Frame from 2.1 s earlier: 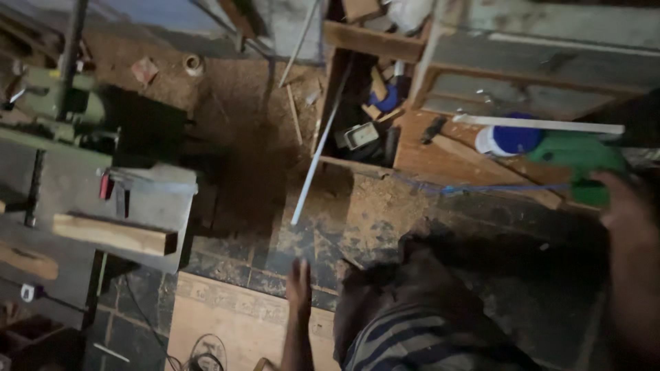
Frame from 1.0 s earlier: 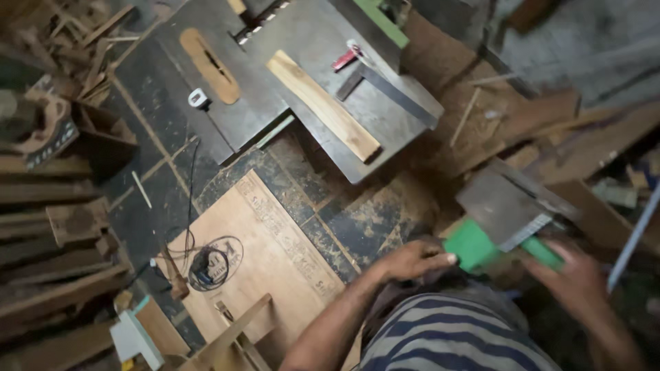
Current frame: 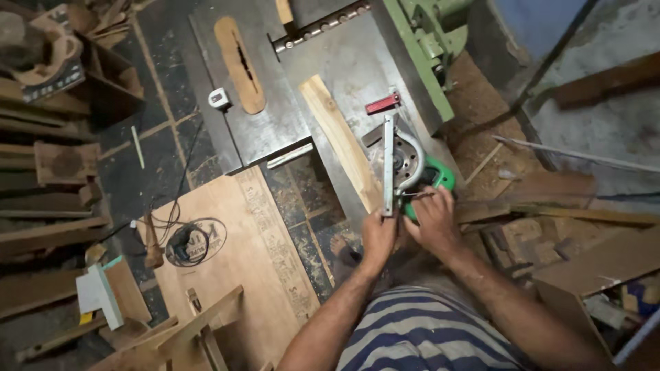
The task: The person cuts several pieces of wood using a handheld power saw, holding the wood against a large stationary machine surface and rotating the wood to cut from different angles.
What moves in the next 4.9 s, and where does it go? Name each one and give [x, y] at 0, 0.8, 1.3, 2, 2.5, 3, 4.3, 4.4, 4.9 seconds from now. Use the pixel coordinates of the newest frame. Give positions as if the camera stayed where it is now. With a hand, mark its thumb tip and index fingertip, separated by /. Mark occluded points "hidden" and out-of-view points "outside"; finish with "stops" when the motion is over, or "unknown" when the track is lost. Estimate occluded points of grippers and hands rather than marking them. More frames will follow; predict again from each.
green handheld circular saw: [412, 170] [398, 173] [407, 165] [431, 162] [416, 161] [411, 162] stops
left hand: [396, 210]/[394, 219] [377, 202]/[388, 209] [386, 208]/[377, 207] [405, 212]/[403, 195] [406, 192]/[408, 188] [412, 192]/[413, 190] stops
right hand: [407, 217]/[414, 201] [435, 182]/[425, 178] [438, 153]/[433, 156] [482, 165]/[473, 171] [433, 194]/[415, 203] [430, 204]/[435, 198] [436, 203]/[437, 201] [439, 200]/[433, 201] [435, 206]/[434, 200]

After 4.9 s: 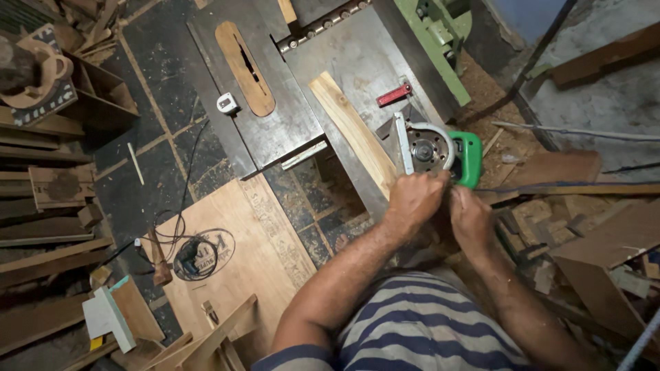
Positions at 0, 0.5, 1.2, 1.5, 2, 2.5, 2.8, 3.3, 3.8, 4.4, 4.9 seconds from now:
pale wooden plank: [356, 135] [356, 135] [356, 135] [356, 135] [361, 142] [373, 208] [377, 206] [350, 193] [363, 188] [370, 207] [378, 212]
left hand: [438, 184]/[437, 181] [439, 184]/[440, 179] [436, 188]/[439, 183] [379, 188]/[377, 178] [342, 220]/[343, 216] [377, 198]/[359, 178] [382, 211]/[363, 184] [332, 177]/[362, 173] [350, 178]/[366, 172] [377, 198]/[369, 173] [390, 208]/[374, 181]
right hand: [456, 198]/[453, 193] [454, 196]/[452, 188] [461, 197]/[451, 204] [399, 224]/[400, 202] [391, 207]/[398, 190] [414, 272]/[415, 241] [412, 273]/[413, 243] [467, 243]/[460, 245] [479, 205]/[487, 192] [458, 182]/[473, 160] [455, 177]/[463, 159]

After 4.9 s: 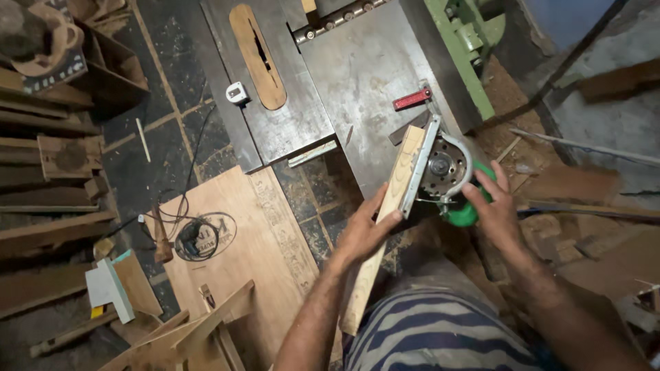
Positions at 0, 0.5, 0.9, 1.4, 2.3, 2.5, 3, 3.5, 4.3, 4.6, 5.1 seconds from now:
green handheld circular saw: [445, 172] [446, 172] [438, 168] [431, 168] [430, 169] [432, 170] [455, 181] stops
pale wooden plank: [386, 222] [387, 224] [385, 223] [384, 221] [384, 225] [385, 226] [374, 192] [377, 166] stops
left hand: [397, 217]/[382, 187] [404, 224]/[384, 190] [400, 221]/[382, 190] [400, 222]/[382, 188] [400, 222]/[382, 190] [401, 223]/[382, 190] [384, 176]/[366, 162] [378, 228]/[378, 227] [443, 215]/[460, 225] [433, 230]/[445, 231] [399, 222]/[377, 194]
right hand: [466, 189]/[475, 170] [462, 190]/[488, 160] [425, 179]/[441, 155] [430, 177]/[437, 156] [431, 179]/[436, 157] [432, 180]/[436, 157] [481, 217]/[488, 201] [496, 200]/[502, 182] [469, 170]/[467, 150] stops

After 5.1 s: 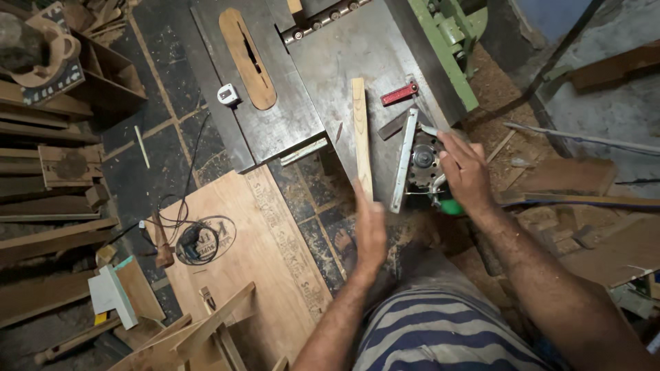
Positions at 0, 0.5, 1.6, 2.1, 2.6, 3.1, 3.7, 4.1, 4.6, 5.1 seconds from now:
left hand: [375, 205]/[356, 180] [427, 191]/[431, 185] [432, 197]/[433, 194] [431, 195]/[433, 191] [432, 195]/[432, 192] [433, 196]/[434, 194] [432, 195]/[433, 190] [433, 196]/[434, 190] [433, 198]/[433, 192] [368, 156]/[343, 139]
right hand: [444, 154]/[441, 134] [457, 194]/[449, 206] [447, 203]/[440, 204] [444, 205]/[448, 191] [446, 205]/[449, 195] [447, 204]/[439, 198] [449, 198]/[440, 191] [444, 206]/[447, 193] [453, 198]/[445, 201] [486, 211]/[462, 214]

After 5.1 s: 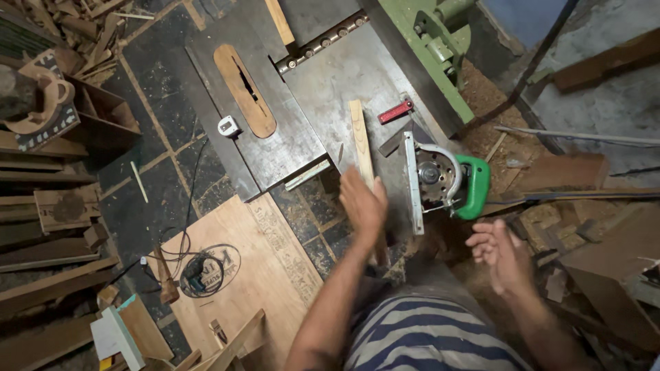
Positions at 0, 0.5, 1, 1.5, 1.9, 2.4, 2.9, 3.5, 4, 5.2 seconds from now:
pale wooden plank: [366, 177] [381, 229] [392, 243] [395, 240] [394, 244] [395, 248] [396, 249] [377, 176] stops
left hand: [378, 180]/[352, 166] [393, 242]/[368, 203] [415, 252]/[376, 212] [409, 249]/[377, 212] [408, 253]/[376, 215] [407, 253]/[375, 216] [403, 246]/[372, 215] [362, 212]/[358, 214] [470, 219]/[455, 230] [467, 217]/[450, 222]
right hand: [500, 223]/[476, 227] [473, 183]/[484, 159] [417, 197]/[423, 162] [416, 198]/[422, 164] [417, 199]/[421, 164] [417, 200]/[421, 164] [423, 204]/[432, 163] [491, 185]/[499, 161] [494, 175]/[468, 167] [514, 180]/[490, 161]

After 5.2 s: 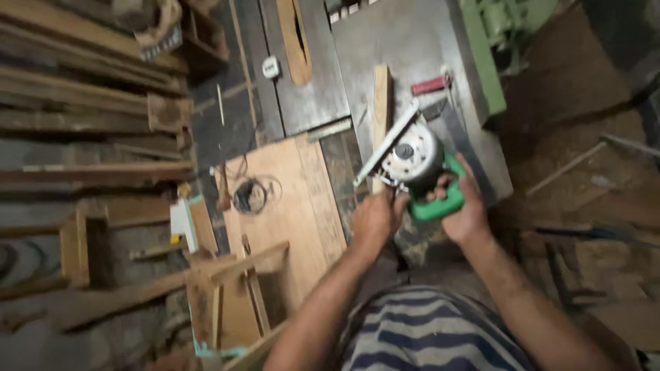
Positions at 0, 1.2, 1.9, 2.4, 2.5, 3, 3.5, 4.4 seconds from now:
green handheld circular saw: [416, 165] [419, 287] outside [404, 360] [399, 348] [379, 310] [385, 298] [396, 294]
pale wooden plank: [383, 132] [353, 153] [392, 181] [400, 180] [402, 180] [412, 184] stops
left hand: [405, 198]/[392, 199] [342, 144]/[350, 128] [388, 189]/[409, 180] [383, 205]/[417, 183] [383, 202]/[418, 185] [392, 213]/[426, 186] stops
right hand: [462, 175]/[456, 153] [430, 327]/[427, 317] outside outside [408, 365]/[433, 363] [389, 325]/[411, 328] [395, 309]/[415, 309] [409, 307]/[430, 310]

